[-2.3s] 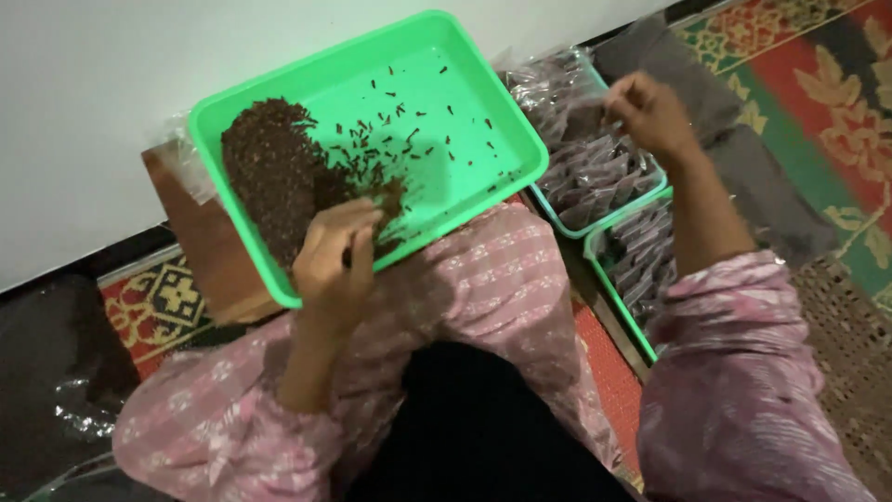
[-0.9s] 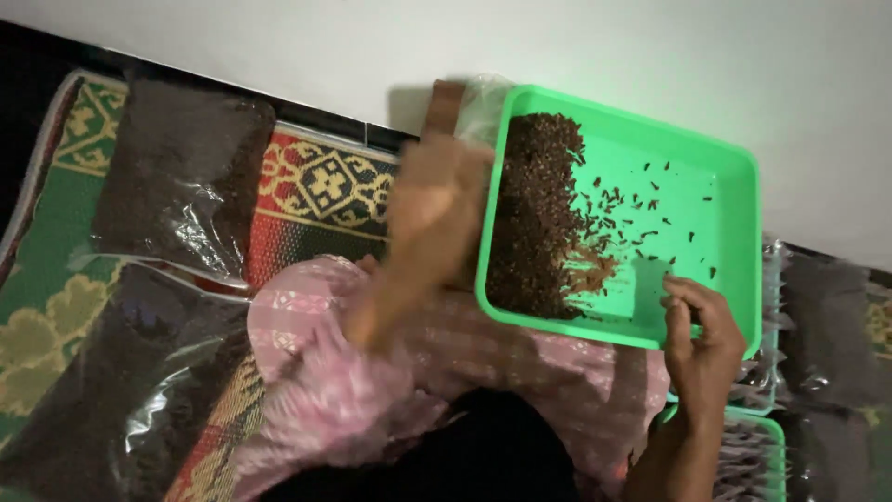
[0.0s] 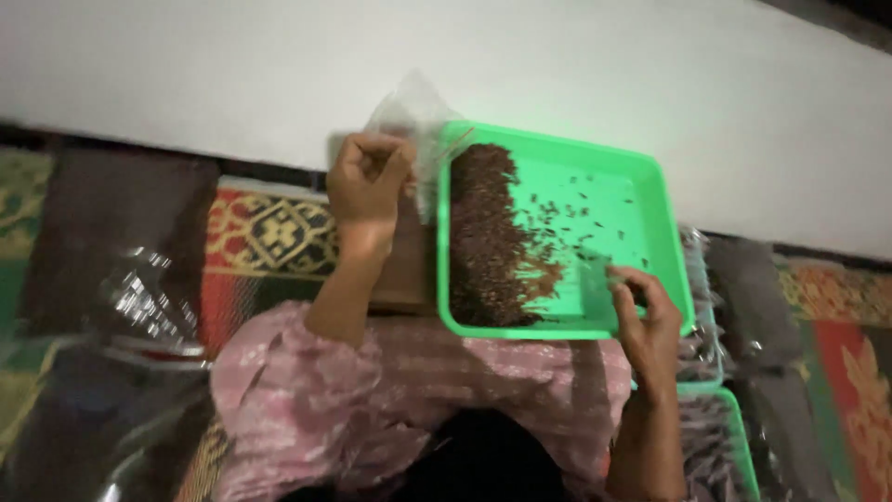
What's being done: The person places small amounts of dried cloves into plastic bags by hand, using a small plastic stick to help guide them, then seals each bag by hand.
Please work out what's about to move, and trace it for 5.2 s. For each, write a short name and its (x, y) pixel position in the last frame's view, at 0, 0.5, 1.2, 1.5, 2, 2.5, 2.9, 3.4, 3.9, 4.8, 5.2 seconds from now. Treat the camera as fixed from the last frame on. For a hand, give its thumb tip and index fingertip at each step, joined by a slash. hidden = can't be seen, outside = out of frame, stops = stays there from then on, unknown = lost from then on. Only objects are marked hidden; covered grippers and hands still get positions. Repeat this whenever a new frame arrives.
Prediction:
small clear plastic bag: (425, 139) (554, 240) (550, 285) (550, 290) (575, 278) (576, 284) (562, 304) (549, 305) (549, 285) (580, 262) (567, 267)
left hand: (405, 149)/(396, 150) (546, 256)/(529, 246) (551, 289)/(535, 285) (548, 286)/(525, 289) (552, 287)/(540, 277) (546, 282)/(544, 288) (572, 379)/(577, 272) (570, 345)/(563, 286) (552, 308)/(545, 265) (549, 271)/(554, 249) (572, 304)/(544, 204)
right hand: (618, 287)/(615, 275) (585, 250)/(585, 247) (589, 279)/(593, 264) (564, 301)/(561, 286) (599, 288)/(600, 286) (602, 292)/(606, 286) (581, 311)/(578, 307) (556, 311)/(556, 320) (540, 332)/(541, 300) (613, 284)/(603, 289) (591, 289)/(592, 292)

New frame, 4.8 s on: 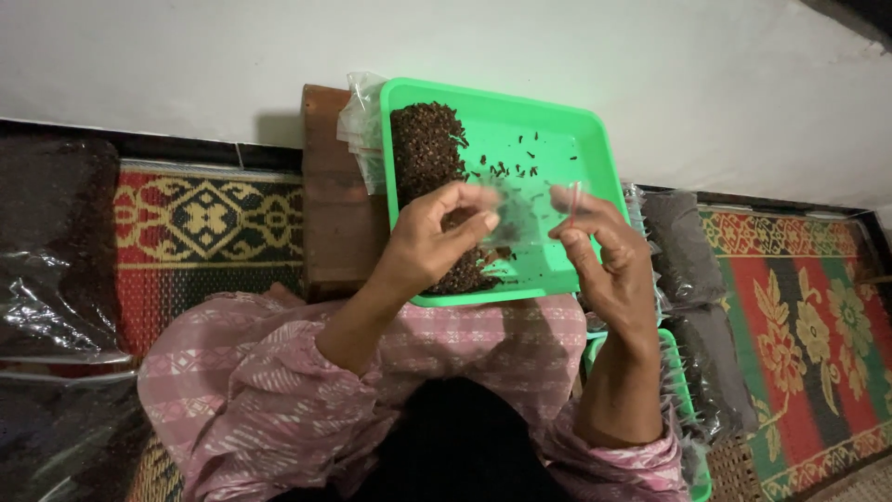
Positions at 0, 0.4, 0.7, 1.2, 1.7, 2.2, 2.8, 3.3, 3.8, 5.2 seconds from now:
small clear plastic bag: (527, 209) (514, 214) (502, 219) (502, 226) (513, 223) (509, 222) (519, 212) (510, 220) (508, 233) (473, 152)
left hand: (497, 220)/(501, 198) (520, 253)/(489, 150) (507, 236)/(501, 178) (482, 244)/(498, 187) (497, 220)/(516, 171) (510, 242)/(510, 188) (517, 238)/(488, 159) (500, 241)/(501, 186) (512, 269)/(501, 201) (498, 164)/(465, 150)
right hand: (560, 230)/(550, 235) (538, 236)/(540, 239) (497, 234)/(509, 245) (489, 243)/(503, 216) (524, 218)/(523, 222) (523, 259)/(522, 230) (549, 229)/(550, 225) (499, 241)/(515, 236) (497, 282)/(501, 239) (511, 246)/(503, 188)

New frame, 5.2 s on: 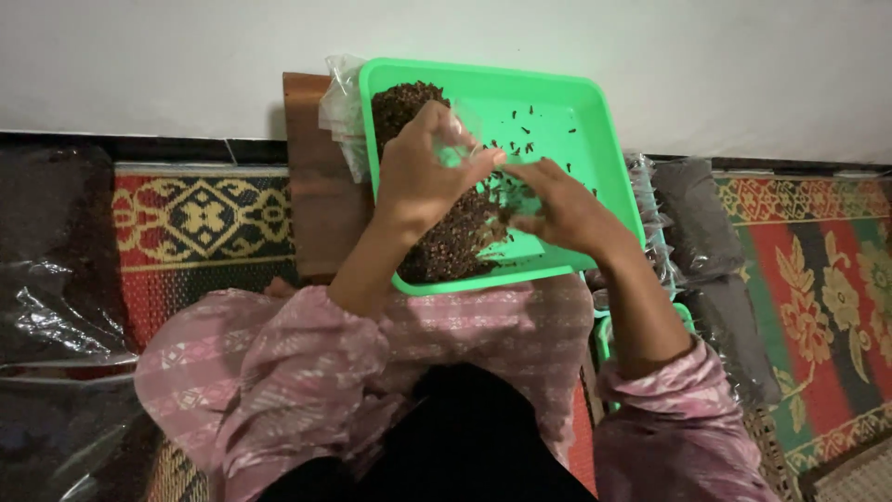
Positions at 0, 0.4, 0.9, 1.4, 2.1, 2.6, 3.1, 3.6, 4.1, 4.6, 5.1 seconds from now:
small clear plastic bag: (466, 137) (457, 133) (481, 120) (488, 133) (481, 132) (474, 130) (478, 128) (483, 131) (489, 134) (487, 135) (481, 130)
left hand: (492, 146)/(458, 135) (494, 139)/(459, 134) (506, 134)/(472, 125) (500, 157)/(467, 146) (503, 157)/(469, 137) (501, 142)/(467, 132) (493, 147)/(471, 137) stops
right hand: (516, 230)/(502, 171) (451, 238)/(451, 169) (483, 212)/(473, 192) (530, 133)/(524, 115) (534, 126)/(510, 110) (527, 244)/(517, 194) (474, 256)/(446, 175) (477, 240)/(478, 221) (518, 140)/(516, 116) (523, 128)/(508, 108) (503, 256)/(492, 210)

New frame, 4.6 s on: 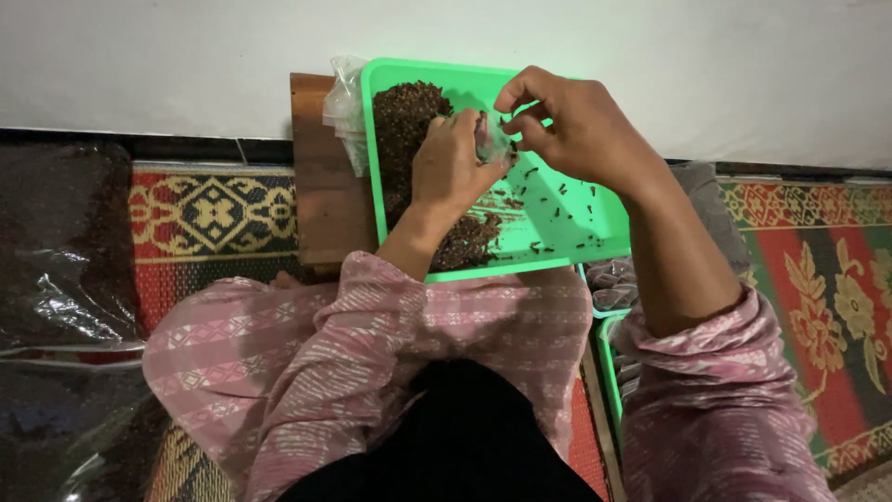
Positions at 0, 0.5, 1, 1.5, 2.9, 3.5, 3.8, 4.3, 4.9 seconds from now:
small clear plastic bag: (491, 139) (485, 135) (484, 132) (488, 140) (462, 124) (470, 128) (473, 130) (482, 137) (480, 134)
left hand: (506, 159)/(482, 142) (499, 148)/(478, 141) (504, 148)/(478, 138) (498, 146)/(474, 145) (494, 128)/(463, 119) (502, 138)/(466, 129) (502, 143)/(470, 130) (501, 150)/(473, 142) (503, 150)/(474, 134)
right hand: (522, 128)/(508, 110) (510, 256)/(498, 212) (468, 250)/(443, 199) (531, 183)/(530, 162) (489, 230)/(454, 211) (487, 256)/(455, 204) (468, 246)/(453, 220) (540, 173)/(536, 155) (516, 138)/(495, 99)

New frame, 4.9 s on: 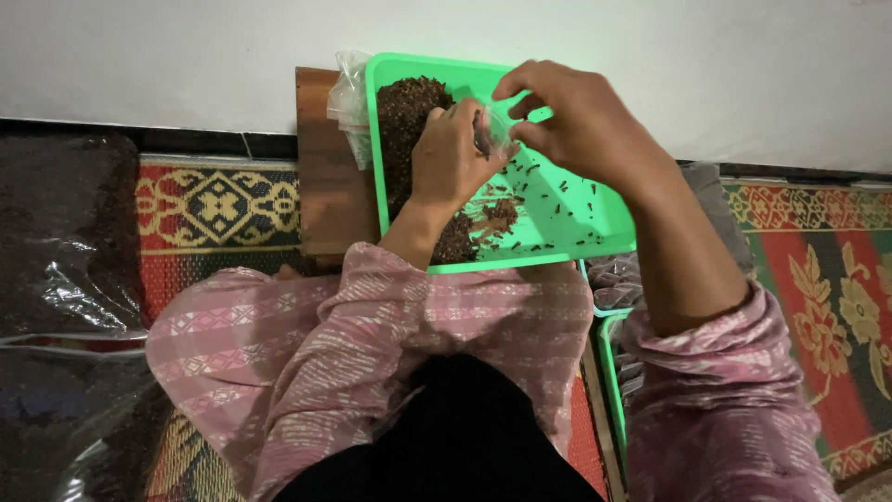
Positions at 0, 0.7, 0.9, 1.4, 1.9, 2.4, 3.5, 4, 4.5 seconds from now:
small clear plastic bag: (488, 132) (478, 134) (474, 136) (484, 142) (490, 143) (482, 138) (490, 143) (487, 144) (507, 132)
left hand: (510, 149)/(482, 133) (505, 145)/(476, 134) (505, 146)/(470, 132) (517, 149)/(478, 143) (511, 159)/(480, 136) (508, 151)/(477, 133) (507, 160)/(482, 138) (512, 162)/(480, 127) (515, 168)/(492, 112)
right hand: (524, 136)/(504, 97) (467, 250)/(460, 216) (462, 250)/(448, 211) (533, 188)/(531, 181) (522, 140)/(517, 117) (542, 239)/(526, 200) (540, 168)/(540, 148) (517, 141)/(519, 121) (547, 132)/(555, 135)

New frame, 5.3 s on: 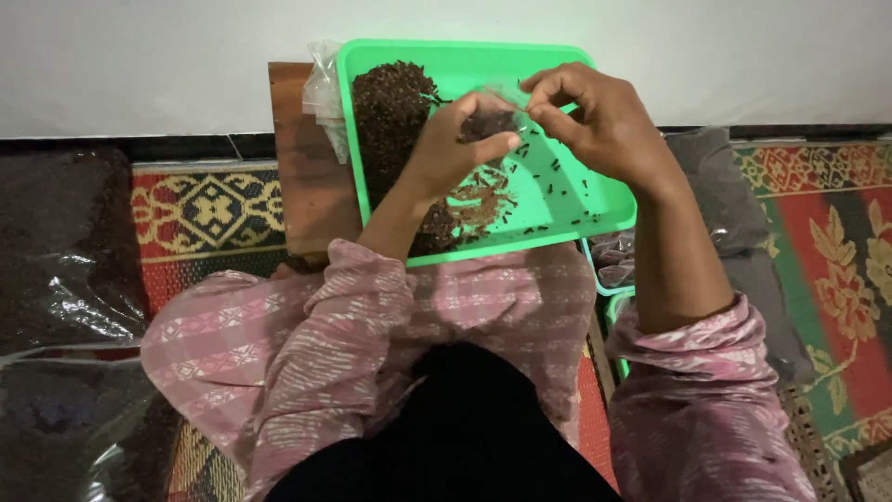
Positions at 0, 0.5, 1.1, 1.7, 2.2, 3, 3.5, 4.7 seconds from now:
small clear plastic bag: (491, 120) (502, 128) (658, 131) (619, 202) hidden hidden hidden hidden
left hand: (511, 145)/(509, 124) (498, 115)/(504, 116) (484, 177)/(490, 156) (452, 171)/(483, 171) (463, 184)/(470, 179) (284, 127)/(304, 103) (319, 106)/(299, 102) (351, 101)/(301, 49)
right hand: (537, 117)/(536, 111) (532, 117)/(529, 104) (691, 124)/(700, 130) (624, 192)/(623, 196) (639, 194)/(641, 170) (612, 197)/(605, 181) (621, 189)/(606, 180) (616, 176)/(616, 159)

